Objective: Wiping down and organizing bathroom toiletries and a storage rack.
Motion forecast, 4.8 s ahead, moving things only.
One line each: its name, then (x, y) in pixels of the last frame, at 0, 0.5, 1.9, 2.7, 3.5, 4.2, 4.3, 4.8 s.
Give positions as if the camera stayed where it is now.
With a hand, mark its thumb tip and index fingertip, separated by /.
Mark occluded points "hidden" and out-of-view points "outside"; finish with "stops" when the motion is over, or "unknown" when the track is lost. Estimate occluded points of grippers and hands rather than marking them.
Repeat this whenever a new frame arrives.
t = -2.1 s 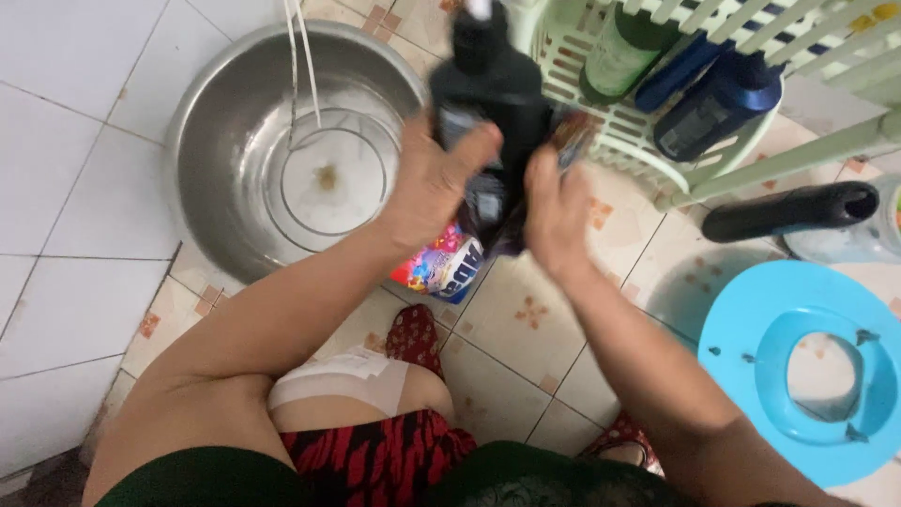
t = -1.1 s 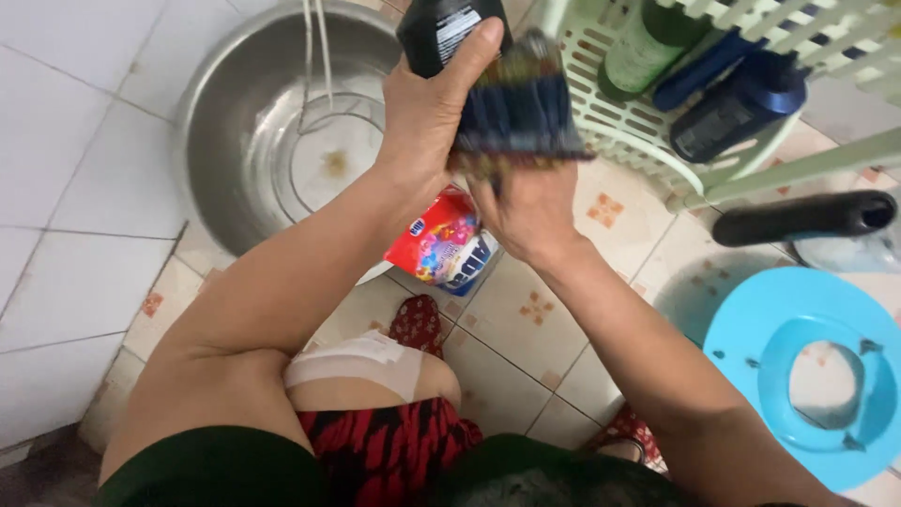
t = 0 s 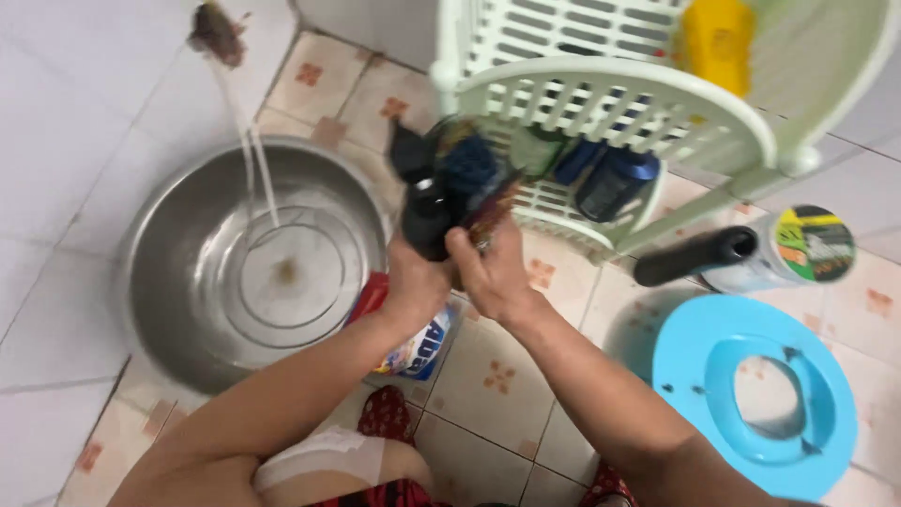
black pump bottle: (429, 211) (547, 330) (561, 340) stops
dark multicolored cleaning cloth: (476, 176) (625, 192) (785, 109) (573, 47) (613, 2) (498, 59) (507, 62) (495, 40)
left hand: (475, 236)/(439, 206) (557, 362)/(550, 312) (470, 231)/(467, 209) (449, 123)/(441, 85) (461, 128)/(442, 89) (466, 131)/(444, 84) (466, 126)/(447, 78) (465, 129)/(450, 107)
right hand: (462, 214)/(455, 215) (634, 219)/(653, 229) (723, 151)/(761, 128) (541, 132)/(558, 112) outside (487, 71)/(479, 54) (468, 49)/(466, 43) (472, 25)/(472, 1)

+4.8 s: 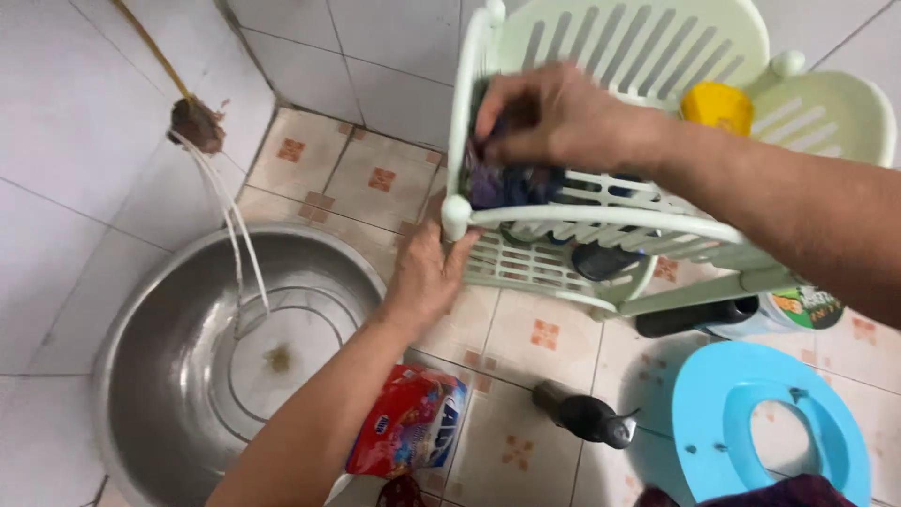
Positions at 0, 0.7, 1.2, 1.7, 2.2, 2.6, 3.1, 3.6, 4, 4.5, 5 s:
dark multicolored cleaning cloth: (510, 162) (483, 108) (504, 108) (688, 91) (545, 56) (596, 85) (639, 105) (502, 155) (596, 160) (562, 162) (562, 162)
yellow scrub brush: (717, 110) (717, 110) (717, 110) (717, 110) (717, 110) (717, 110) (717, 110) (717, 110) (717, 110) (709, 166) (594, 89)
left hand: (475, 232)/(454, 205) (478, 229)/(455, 225) (475, 235)/(453, 213) (474, 235)/(455, 197) (478, 238)/(459, 212) (484, 236)/(460, 190) (478, 231)/(456, 186) (485, 227)/(458, 188) (478, 230)/(457, 212) (474, 228)/(459, 195) (481, 230)/(464, 203)
right hand: (484, 148)/(484, 128) (472, 87)/(450, 72) (510, 66)/(466, 33) (701, 39)/outside (581, 96)/(516, 66) (611, 140)/(583, 111) (646, 160)/(653, 147) (556, 234)/(504, 212) (650, 204)/(626, 201) (680, 181)/(689, 121) (601, 199)/(579, 173)

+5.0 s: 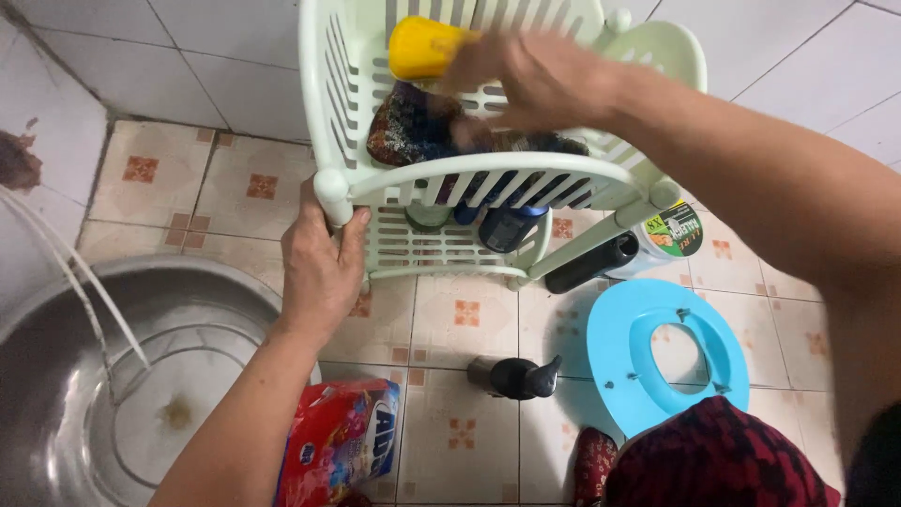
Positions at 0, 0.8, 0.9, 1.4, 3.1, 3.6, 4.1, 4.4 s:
dark multicolored cleaning cloth: (427, 130) (505, 98) (505, 100) (535, 63) hidden hidden (566, 27) outside
yellow scrub brush: (439, 51) (423, 82) stops
left hand: (360, 213)/(336, 189) (364, 220)/(334, 188) (365, 220)/(337, 191) (368, 218)/(335, 179) (366, 210)/(331, 180) (355, 218)/(320, 197) (341, 213)/(313, 200) (347, 206)/(322, 179)
right hand: (469, 161)/(445, 138) (517, 138)/(512, 108) (538, 127)/(532, 110) (572, 107)/(567, 104) unknown

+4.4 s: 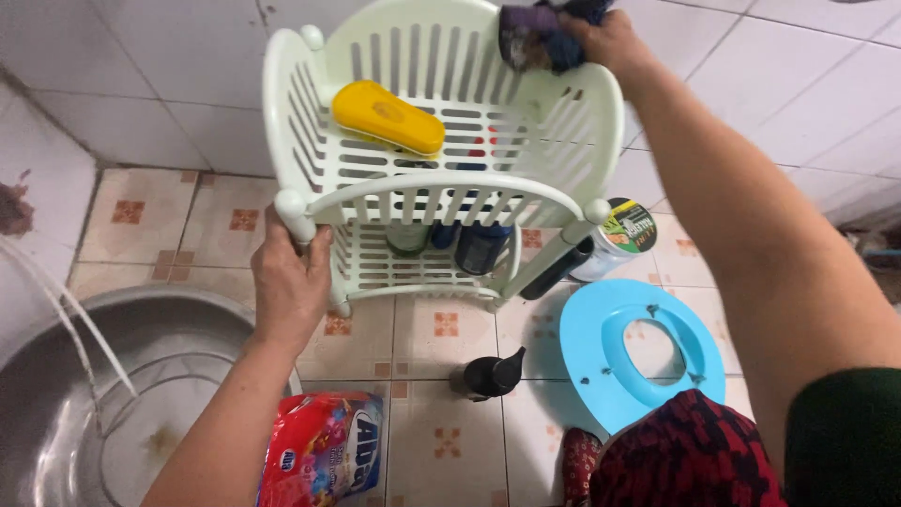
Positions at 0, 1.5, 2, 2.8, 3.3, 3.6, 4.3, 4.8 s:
black pump bottle: (487, 376) (487, 376) (487, 376) (433, 379) (212, 270) (222, 232) (236, 233) (236, 233)
dark multicolored cleaning cloth: (546, 35) hidden (450, 303) (454, 300) (441, 295) stops
left hand: (326, 235)/(302, 212) (335, 226)/(311, 203) (331, 324)/(305, 295) (442, 401)/(432, 362) (239, 276)/(191, 265) (239, 238)/(202, 229) (418, 282)/(388, 257) (435, 215)/(359, 210)

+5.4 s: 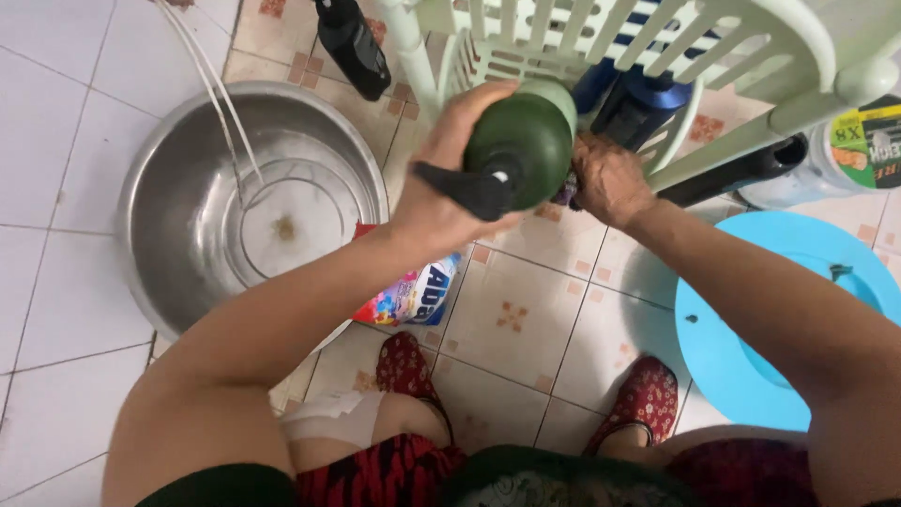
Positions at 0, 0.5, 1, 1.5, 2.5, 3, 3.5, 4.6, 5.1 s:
dark multicolored cleaning cloth: (570, 186) (498, 158) (451, 170) (470, 157) (473, 178) (471, 206) (452, 190) (462, 182) (515, 191)
green pump bottle: (521, 144) (460, 203) (438, 197) (445, 201) (433, 193) (427, 193) (427, 189) (432, 194) (458, 201)
left hand: (537, 209)/(504, 89) (483, 238)/(440, 189) (464, 227)/(431, 193) (464, 226)/(431, 166) (469, 218)/(444, 163) (446, 223)/(436, 169) (438, 218)/(417, 168) (454, 226)/(430, 162) (456, 235)/(443, 165)
right hand: (582, 177)/(570, 142) (493, 196)/(495, 133) (427, 222)/(426, 164) (477, 139)/(462, 157) (451, 200)/(435, 173) (433, 234)/(434, 165) (426, 208)/(440, 150) (453, 205)/(448, 169) (495, 171)/(475, 167)

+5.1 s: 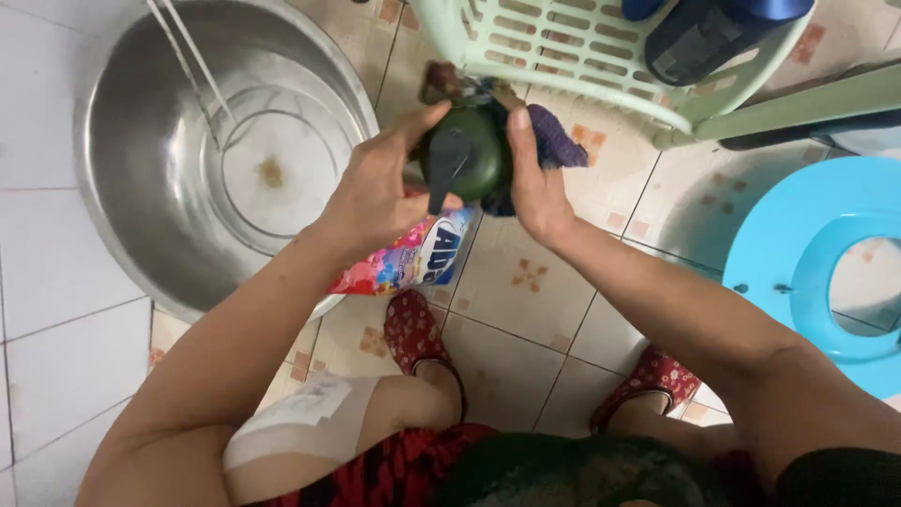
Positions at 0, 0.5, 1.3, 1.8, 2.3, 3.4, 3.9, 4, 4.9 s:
dark multicolored cleaning cloth: (538, 138) (525, 148) (517, 154) (435, 106) (413, 100) (395, 107) (398, 113) (440, 141) (458, 222)
green pump bottle: (466, 155) (473, 141) (361, 80) (313, 32) (298, 15) (299, 26) (294, 49) (323, 79) (323, 97)
left hand: (463, 198)/(446, 104) (483, 201)/(461, 90) (283, 51)/outside (314, 4)/outside outside (309, 12)/outside (282, 5)/outside outside (238, 60)/outside
right hand: (516, 114)/(486, 103) (504, 142)/(505, 126) (496, 74)/(457, 98) (386, 163)/(412, 81) (373, 162)/(387, 57) (340, 156)/(361, 26) (381, 161)/(381, 59) (415, 202)/(417, 78) (467, 106)/(379, 136)

